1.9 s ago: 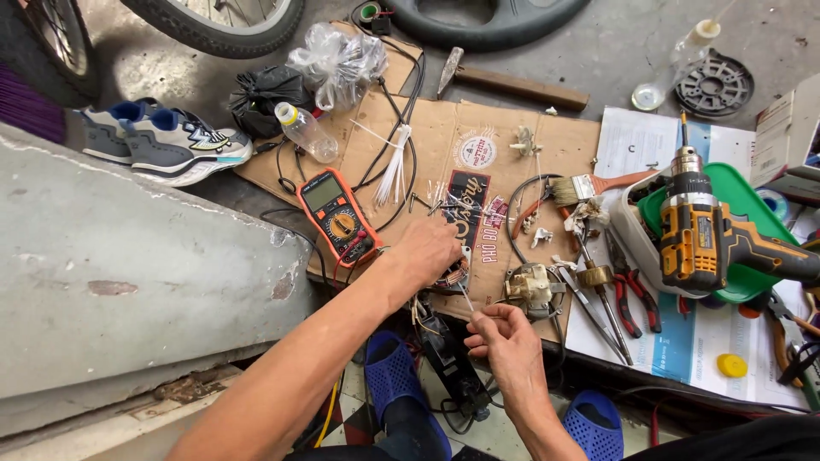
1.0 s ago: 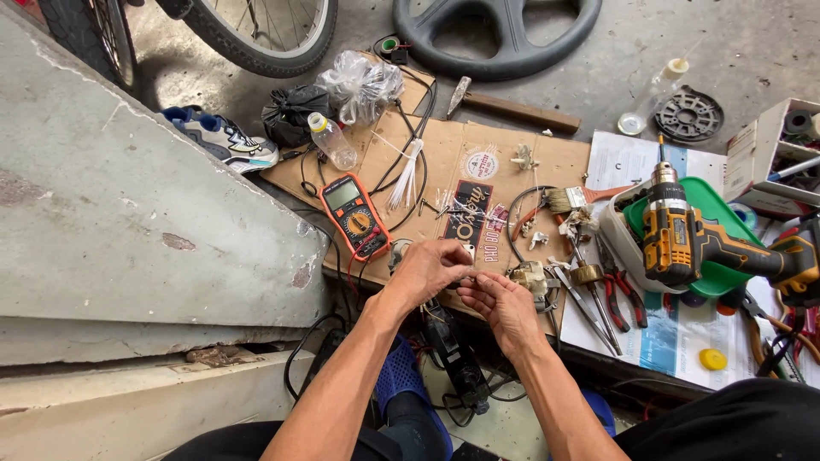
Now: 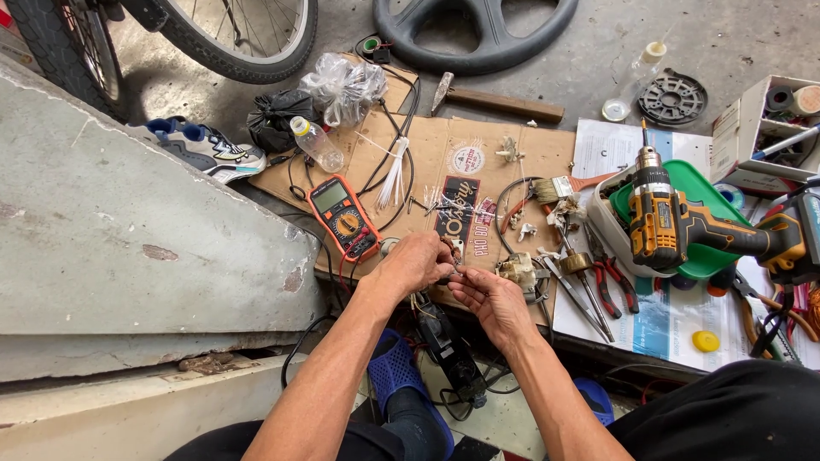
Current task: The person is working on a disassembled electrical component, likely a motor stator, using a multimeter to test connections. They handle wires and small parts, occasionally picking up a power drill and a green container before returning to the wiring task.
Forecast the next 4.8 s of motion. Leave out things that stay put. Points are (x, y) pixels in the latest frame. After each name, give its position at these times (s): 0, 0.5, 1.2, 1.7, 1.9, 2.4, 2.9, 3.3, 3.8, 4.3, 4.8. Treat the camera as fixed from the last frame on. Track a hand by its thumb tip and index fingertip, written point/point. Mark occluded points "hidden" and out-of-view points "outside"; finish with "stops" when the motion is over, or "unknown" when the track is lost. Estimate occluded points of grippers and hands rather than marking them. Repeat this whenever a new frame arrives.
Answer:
left hand: (449, 272)/(444, 278) (453, 272)/(447, 277) (451, 274)/(441, 280) (452, 273)/(442, 279) (451, 270)/(443, 276) (455, 271)/(446, 272) (456, 274)/(456, 269) (454, 270)/(451, 265) (453, 264)/(451, 259) (452, 270)/(449, 265) (445, 262)/(442, 260)
right hand: (467, 272)/(459, 267) (463, 274)/(456, 268) (466, 275)/(458, 267) (465, 275)/(458, 267) (462, 277)/(456, 267) (459, 274)/(458, 258) (464, 272)/(464, 259) (467, 271)/(469, 260) (470, 267)/(468, 257) (458, 270)/(456, 282) (458, 280)/(460, 292)

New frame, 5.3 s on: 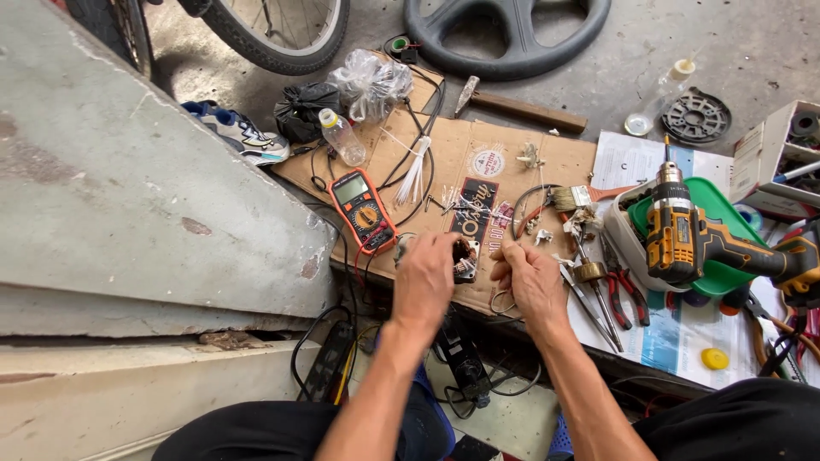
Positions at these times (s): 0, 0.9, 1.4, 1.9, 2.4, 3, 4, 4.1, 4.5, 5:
white zip tie: (465, 265) (464, 263) (464, 255) (463, 247) (462, 266) (463, 266) hidden hidden hidden (465, 269)
left hand: (448, 254)/(460, 242) (465, 272)/(459, 270) (461, 271)/(460, 271) (462, 275)/(459, 270) (463, 272)/(463, 271) stops
right hand: (503, 247)/(488, 259) (470, 269)/(467, 266) (460, 247)/(460, 247) (466, 258)/(464, 257) (467, 264)/(467, 265) (468, 270)/(469, 271) (464, 256)/(463, 258) (466, 255)/(463, 258) (464, 256)/(462, 255) (471, 271)/(469, 271)

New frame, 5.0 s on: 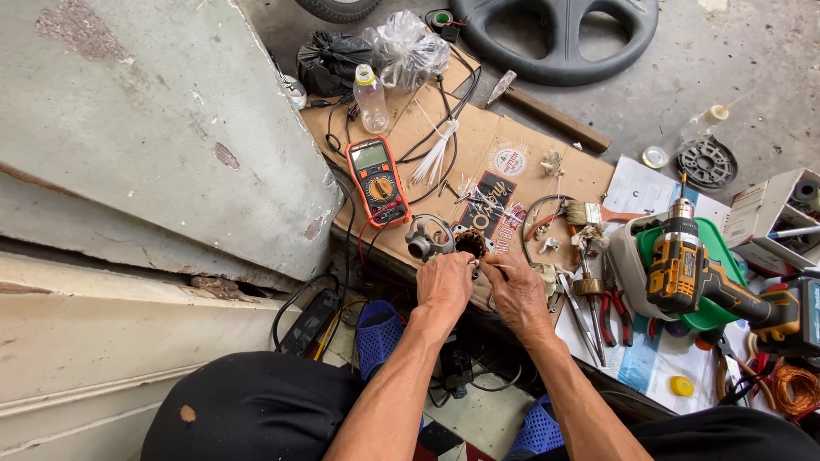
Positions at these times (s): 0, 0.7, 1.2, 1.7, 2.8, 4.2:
white zip tie: (475, 261) (476, 261) hidden hidden (479, 255) (472, 242)
right hand: (484, 264)/(482, 263) (478, 269)/(478, 258) (478, 256)/(482, 258) (480, 253)/(485, 258) (601, 356)/(602, 342) outside

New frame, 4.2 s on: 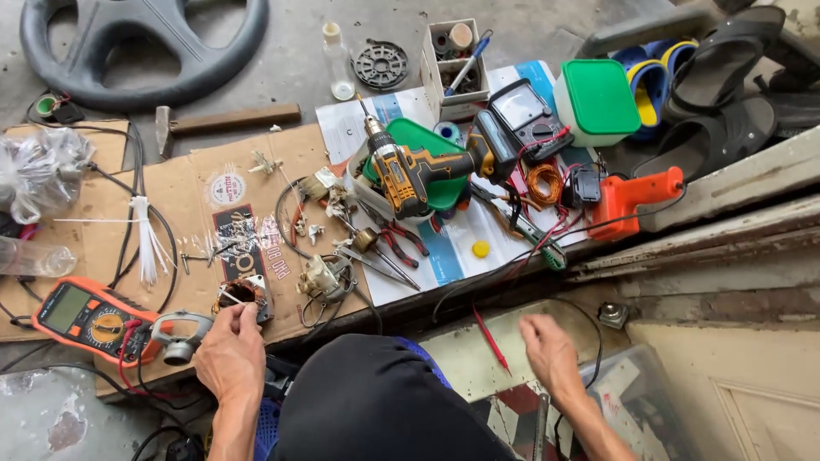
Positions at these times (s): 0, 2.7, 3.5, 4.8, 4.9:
yellow and black cordless drill: (413, 173) (413, 173) (413, 173) (466, 149) (480, 151)

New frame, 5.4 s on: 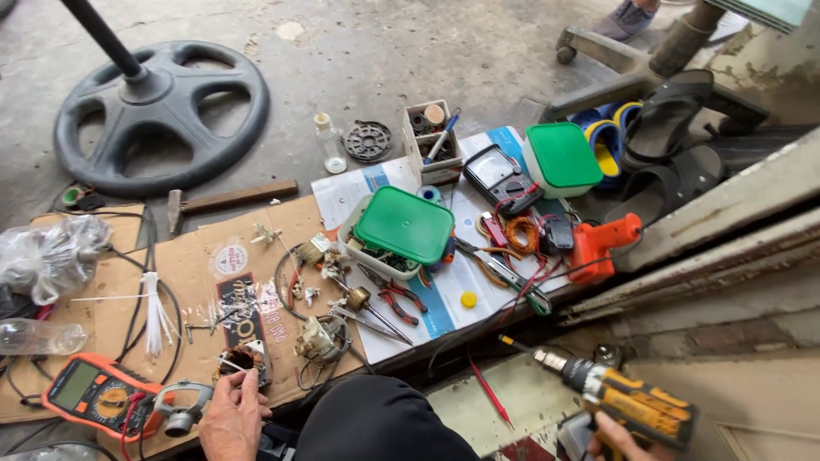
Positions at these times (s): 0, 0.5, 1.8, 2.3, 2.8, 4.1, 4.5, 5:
white zip tie: (233, 365) (231, 363) (229, 363) (231, 364) (239, 363) (247, 355) (254, 354) (260, 355)
yellow and black cordless drill: (634, 407) (604, 444) hidden (691, 451) (691, 451) hidden hidden hidden
green plastic lid: (404, 225) (404, 225) (404, 225) (404, 225) (441, 176) (406, 222) stops
left hand: (253, 369)/(253, 383) (255, 370)/(254, 382) (258, 366)/(250, 380) (261, 365)/(254, 379) (260, 366)/(261, 380) (262, 365)/(260, 370) (266, 365)/(261, 369) (273, 369)/(264, 366)
right hand: (600, 412)/(595, 417) (573, 444)/(569, 447) unknown

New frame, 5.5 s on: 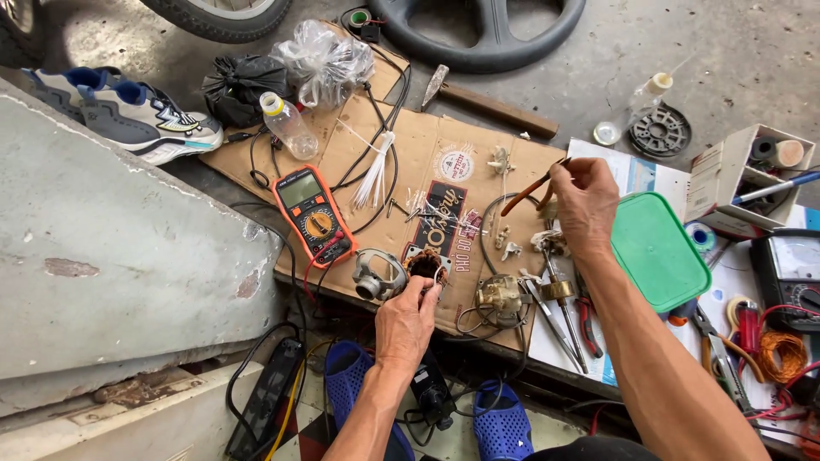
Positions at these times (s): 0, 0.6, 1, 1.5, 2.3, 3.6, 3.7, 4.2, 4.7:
orange-handled cutting pliers: (529, 192) (533, 336) (509, 335) (461, 294) (452, 290) (450, 286) (451, 286) (452, 285) (560, 284)
left hand: (439, 290)/(434, 287) (434, 291)/(431, 291) (435, 294)/(430, 277) (437, 270)/(436, 264) (436, 274)/(437, 275) (437, 273)/(434, 276) (437, 273)/(435, 276) (438, 272)/(437, 275) (457, 286)/(459, 299)
right hand: (553, 168)/(565, 165) (554, 293)/(539, 291) (485, 351)/(488, 342) (465, 311)/(484, 301) (455, 303)/(475, 296) (457, 299)/(474, 290) (457, 299)/(475, 290) (457, 296)/(473, 290) (547, 307)/(577, 324)

